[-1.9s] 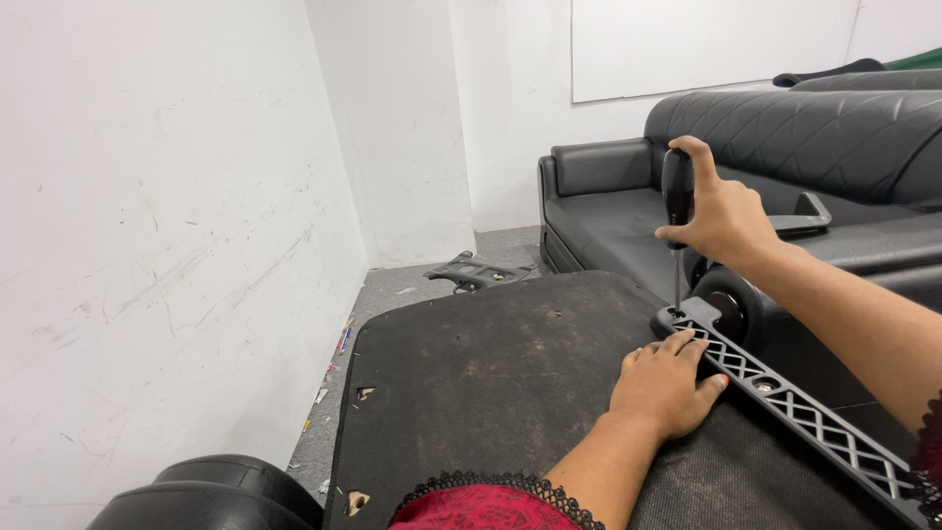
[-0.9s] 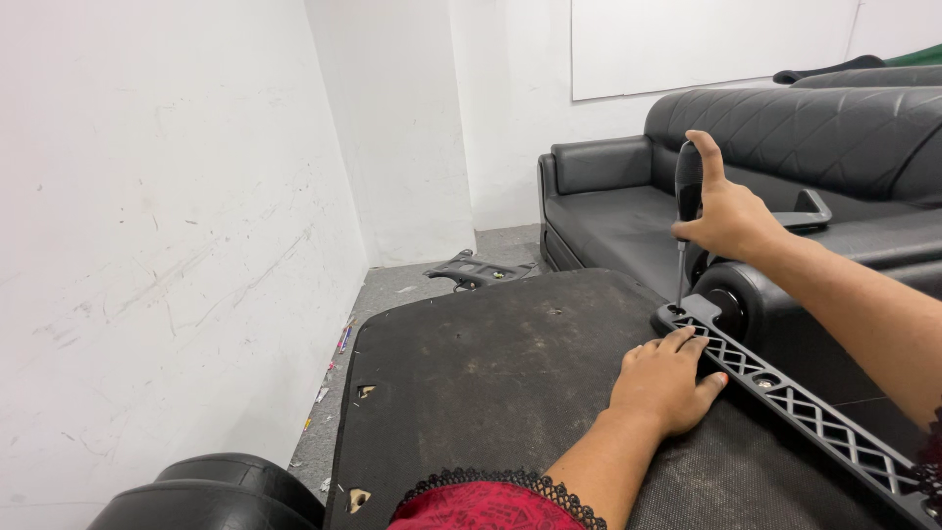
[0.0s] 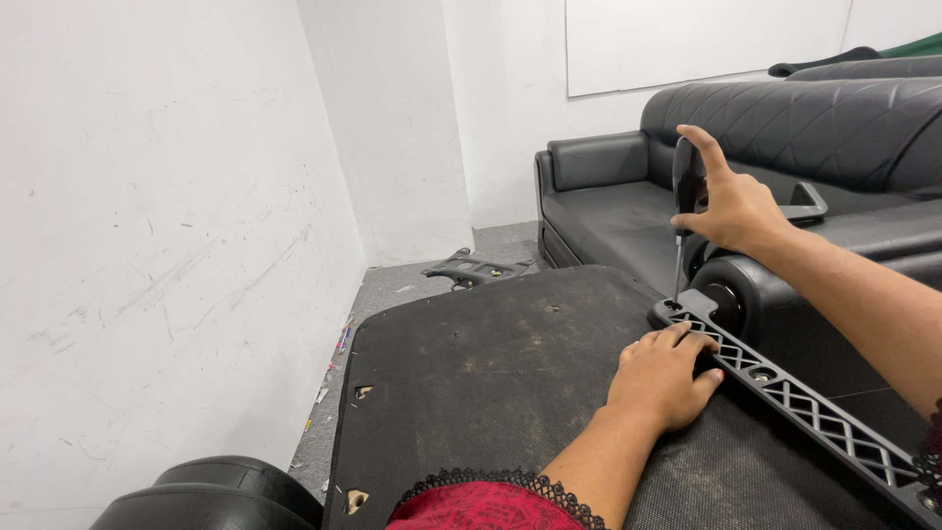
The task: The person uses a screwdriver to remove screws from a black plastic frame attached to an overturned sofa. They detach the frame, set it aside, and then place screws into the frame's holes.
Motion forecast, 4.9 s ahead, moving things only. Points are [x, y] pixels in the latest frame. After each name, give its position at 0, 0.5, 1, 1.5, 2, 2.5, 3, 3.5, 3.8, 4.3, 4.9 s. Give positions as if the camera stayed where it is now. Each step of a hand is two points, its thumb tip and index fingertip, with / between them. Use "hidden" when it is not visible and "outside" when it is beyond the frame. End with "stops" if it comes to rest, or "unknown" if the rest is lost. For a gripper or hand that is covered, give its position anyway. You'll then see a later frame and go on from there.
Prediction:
black-handled screwdriver: [686, 200] [694, 199] [701, 202] [685, 201] [655, 205] [689, 195] [698, 196] [695, 196] [697, 198] [684, 199] [689, 198]
right hand: [679, 226]/[690, 128] [689, 225]/[717, 124] [683, 225]/[721, 130] [668, 227]/[691, 134] [655, 228]/[642, 138] [677, 209]/[695, 125] [677, 214]/[721, 128] [687, 217]/[717, 125] [682, 220]/[720, 126] [672, 227]/[693, 129] [680, 223]/[695, 124]

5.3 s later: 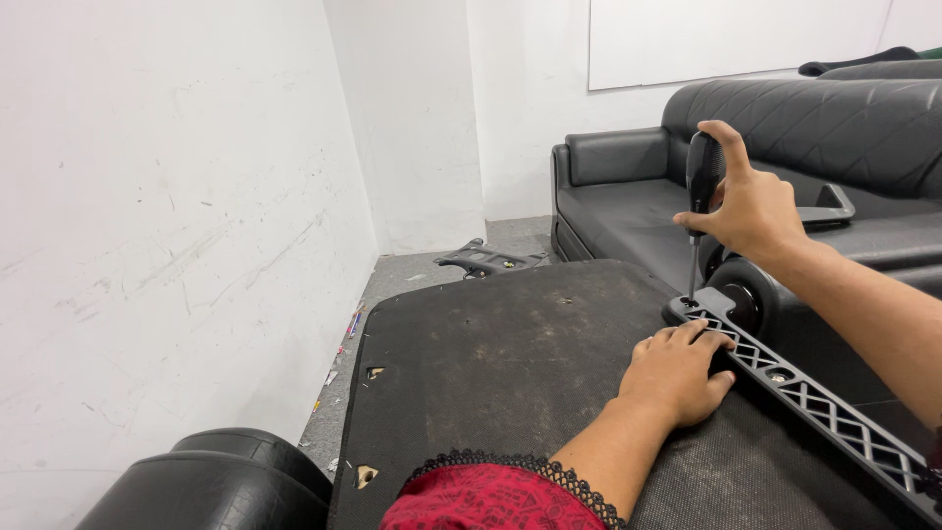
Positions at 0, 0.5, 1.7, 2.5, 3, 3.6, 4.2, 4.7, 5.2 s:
black-handled screwdriver: [699, 197] [726, 194] [723, 194] [716, 194] [709, 195] [724, 194] [705, 195] stops
right hand: [682, 222]/[712, 124] [714, 219]/[755, 117] [717, 212]/[751, 116] [701, 218]/[727, 118] [696, 221]/[712, 118] [696, 224]/[757, 109] [700, 219]/[721, 118] [682, 223]/[710, 123] [697, 226]/[717, 119]

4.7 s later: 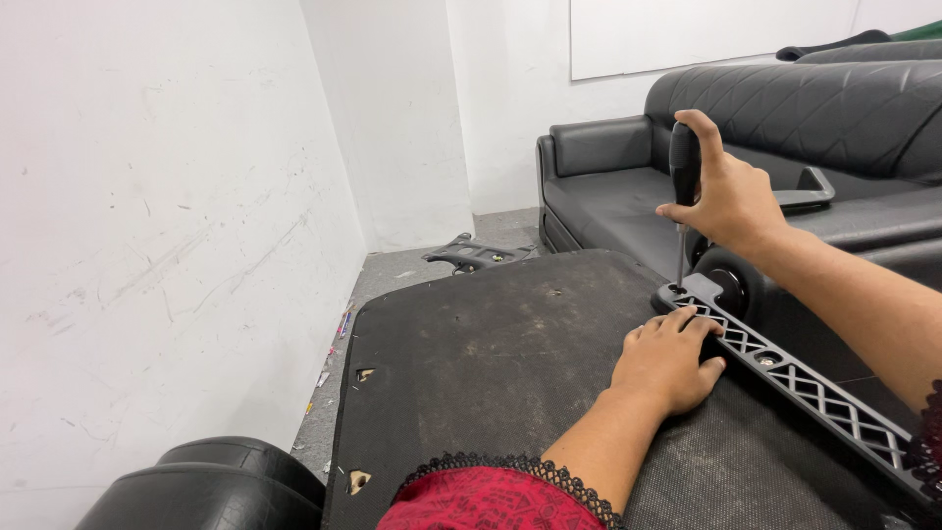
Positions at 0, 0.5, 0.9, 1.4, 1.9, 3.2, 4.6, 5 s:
black-handled screwdriver: [684, 188] [688, 186] [694, 184] [695, 183] [699, 185] [677, 183] [690, 182] [705, 184]
right hand: [664, 213]/[689, 112] [679, 216]/[695, 108] [674, 219]/[711, 103] [683, 206]/[701, 102] [678, 207]/[707, 109] [664, 202]/[686, 110] [680, 210]/[699, 103] [692, 206]/[720, 108]

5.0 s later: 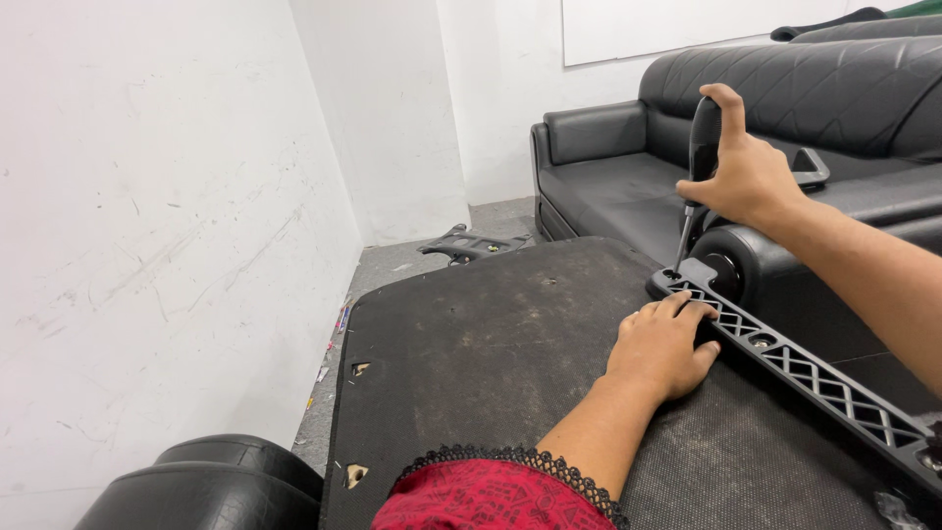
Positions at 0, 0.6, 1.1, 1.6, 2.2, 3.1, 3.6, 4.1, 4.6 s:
black-handled screwdriver: [699, 166] [692, 166] [684, 166] [678, 166] [678, 163] [700, 168] [696, 164] [672, 165] [674, 165]
right hand: [686, 189]/[713, 88] [674, 190]/[704, 88] [665, 193]/[692, 92] [667, 193]/[681, 91] [674, 186]/[683, 90] [681, 193]/[710, 91] [685, 186]/[711, 82] [659, 186]/[684, 91] [662, 188]/[684, 94]

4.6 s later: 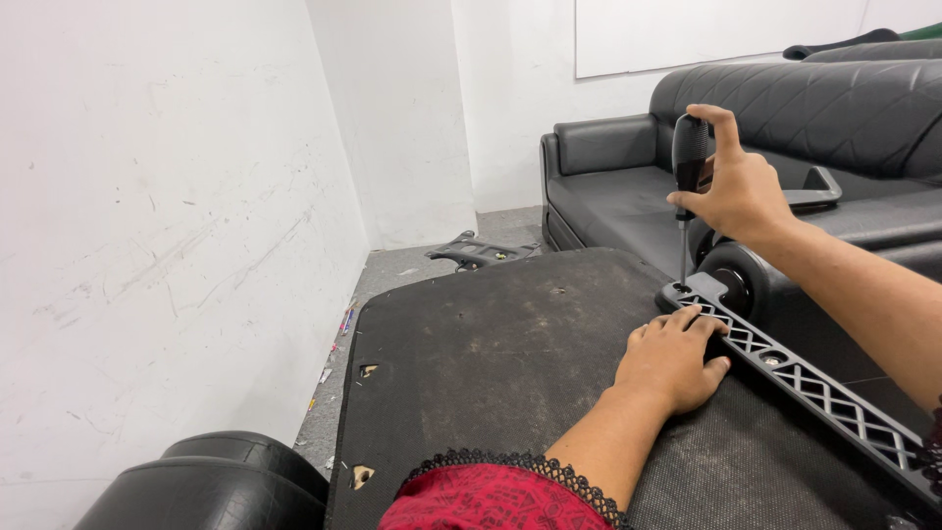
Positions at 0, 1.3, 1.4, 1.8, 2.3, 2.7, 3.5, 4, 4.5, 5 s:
black-handled screwdriver: [687, 180] [707, 182] [707, 181] [701, 183] [711, 180] [705, 183] [709, 182] [698, 182] [702, 184] [706, 180]
right hand: [674, 202]/[700, 111] [708, 198]/[721, 103] [707, 202]/[721, 107] [687, 205]/[708, 109] [712, 201]/[719, 104] [689, 208]/[710, 114] [685, 203]/[726, 110] [684, 209]/[704, 103] [691, 205]/[710, 103] [687, 203]/[724, 104]

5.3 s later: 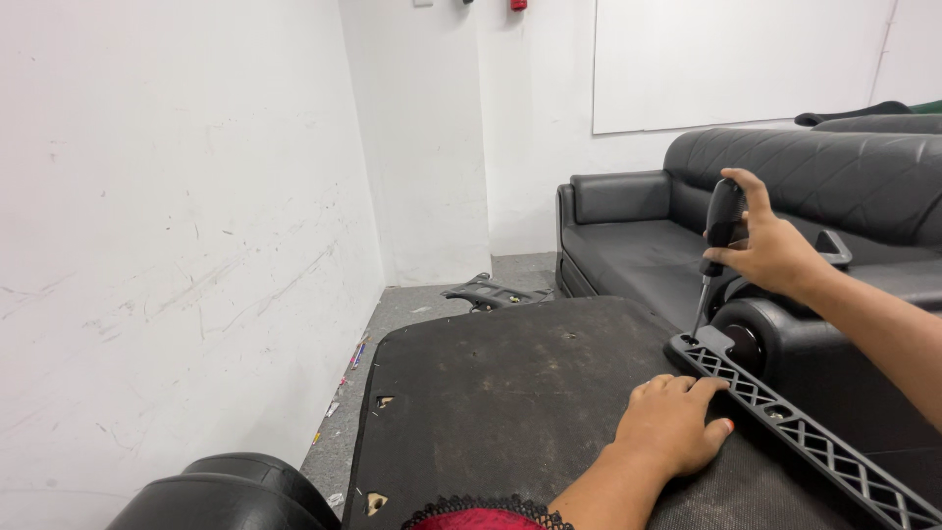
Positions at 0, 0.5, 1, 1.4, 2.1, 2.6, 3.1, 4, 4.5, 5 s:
black-handled screwdriver: [717, 238] [716, 236] [702, 235] [713, 237] [711, 243] [695, 242] [703, 241] [689, 235] [703, 242] [696, 242]
left hand: [731, 427]/[720, 380] [731, 429]/[719, 385] [732, 429]/[723, 383] [733, 432]/[724, 385] [742, 441]/[735, 392] stops
right hand: [708, 257]/[729, 171] [697, 242]/[737, 169] [682, 250]/[714, 176] [688, 249]/[724, 173] [691, 263]/[725, 177] [695, 263]/[699, 172] [689, 262]/[713, 178] [675, 259]/[687, 170] [690, 263]/[708, 174] [682, 264]/[697, 173]

